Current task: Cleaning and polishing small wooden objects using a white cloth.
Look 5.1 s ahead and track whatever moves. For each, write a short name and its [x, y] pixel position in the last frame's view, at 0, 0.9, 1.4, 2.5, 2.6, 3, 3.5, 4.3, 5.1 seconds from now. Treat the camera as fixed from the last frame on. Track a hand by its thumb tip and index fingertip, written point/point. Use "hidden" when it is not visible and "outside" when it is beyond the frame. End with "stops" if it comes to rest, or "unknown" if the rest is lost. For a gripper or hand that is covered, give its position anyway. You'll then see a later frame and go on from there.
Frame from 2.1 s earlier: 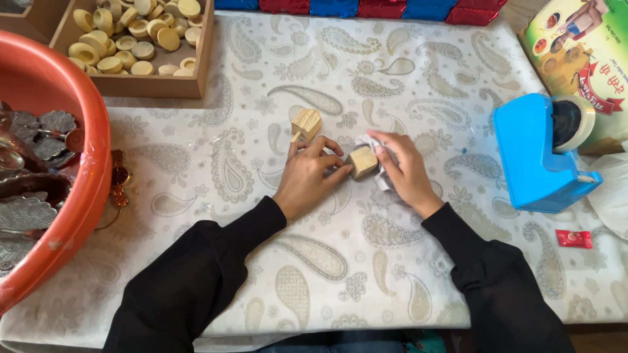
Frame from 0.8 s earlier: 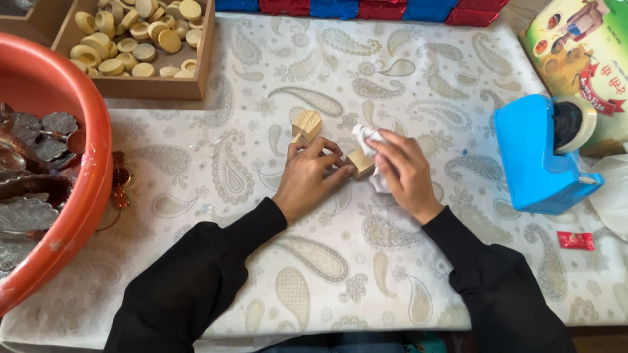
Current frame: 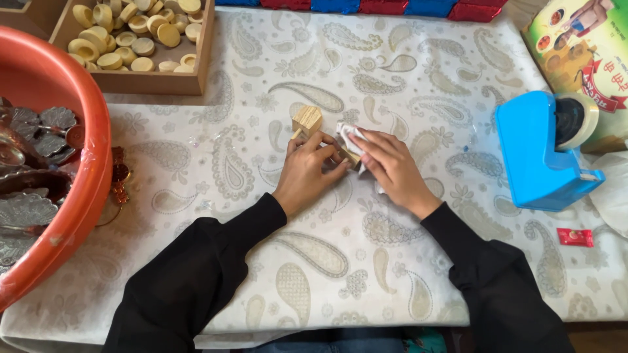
white cloth: [354, 143] [372, 147] [368, 142] [367, 140] [368, 141] [360, 141] [349, 153] [350, 153] [355, 150]
right hand: [361, 160]/[352, 138] [378, 156]/[369, 140] [381, 155]/[371, 139] [384, 156]/[372, 138] [386, 155]/[372, 136] [378, 157]/[358, 136] [367, 167]/[348, 149] [370, 162]/[350, 150] [373, 162]/[357, 147]

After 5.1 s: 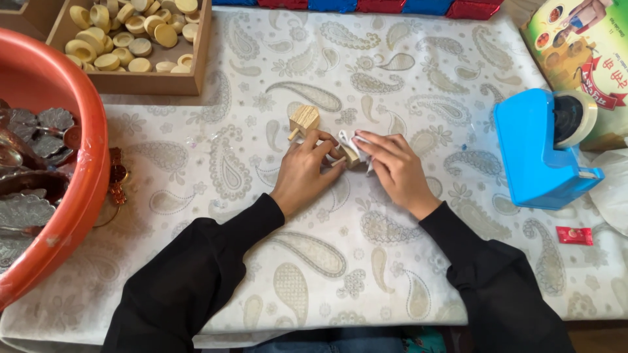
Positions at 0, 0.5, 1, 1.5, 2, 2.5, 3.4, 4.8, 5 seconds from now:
white cloth: [354, 146] [364, 141] [358, 145] [357, 146] [349, 152] [369, 146] [368, 147] [372, 147] [377, 138]
left hand: [342, 164]/[335, 156] [347, 167]/[335, 166] [343, 165]/[336, 162] [344, 168]/[337, 164] [342, 167]/[338, 162] [343, 154]/[330, 145] [337, 337]/[345, 334] [350, 165]/[331, 162] [341, 164]/[326, 163]
right hand: [372, 158]/[356, 143] [377, 151]/[368, 137] [368, 155]/[358, 143] [372, 157]/[354, 143] [370, 162]/[352, 147] [380, 156]/[366, 139] [383, 156]/[367, 139] [383, 156]/[368, 137] [386, 145]/[377, 123]

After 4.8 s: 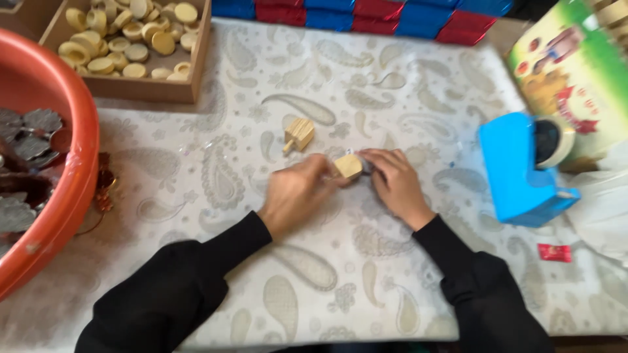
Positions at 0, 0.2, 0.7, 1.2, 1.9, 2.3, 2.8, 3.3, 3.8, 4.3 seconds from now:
pale wooden spinning top: [347, 169] [348, 168] [346, 168] [348, 168] [349, 169] [294, 113] [301, 118] stops
left hand: [345, 180]/[326, 176] [336, 179]/[321, 177] [335, 180]/[325, 179] [334, 180]/[325, 180] [334, 179]/[323, 178] [284, 128]/[276, 134] [290, 132]/[280, 138] [289, 133]/[281, 140] [285, 125]/[271, 142] [272, 122]/[258, 116]
right hand: [377, 172]/[363, 153] [380, 162]/[372, 140] [369, 162]/[360, 146] [370, 162]/[362, 146] [369, 160]/[360, 147] [363, 166]/[356, 156] [364, 167]/[355, 158] [362, 167]/[355, 158] [363, 167]/[355, 158] [365, 172]/[354, 162]

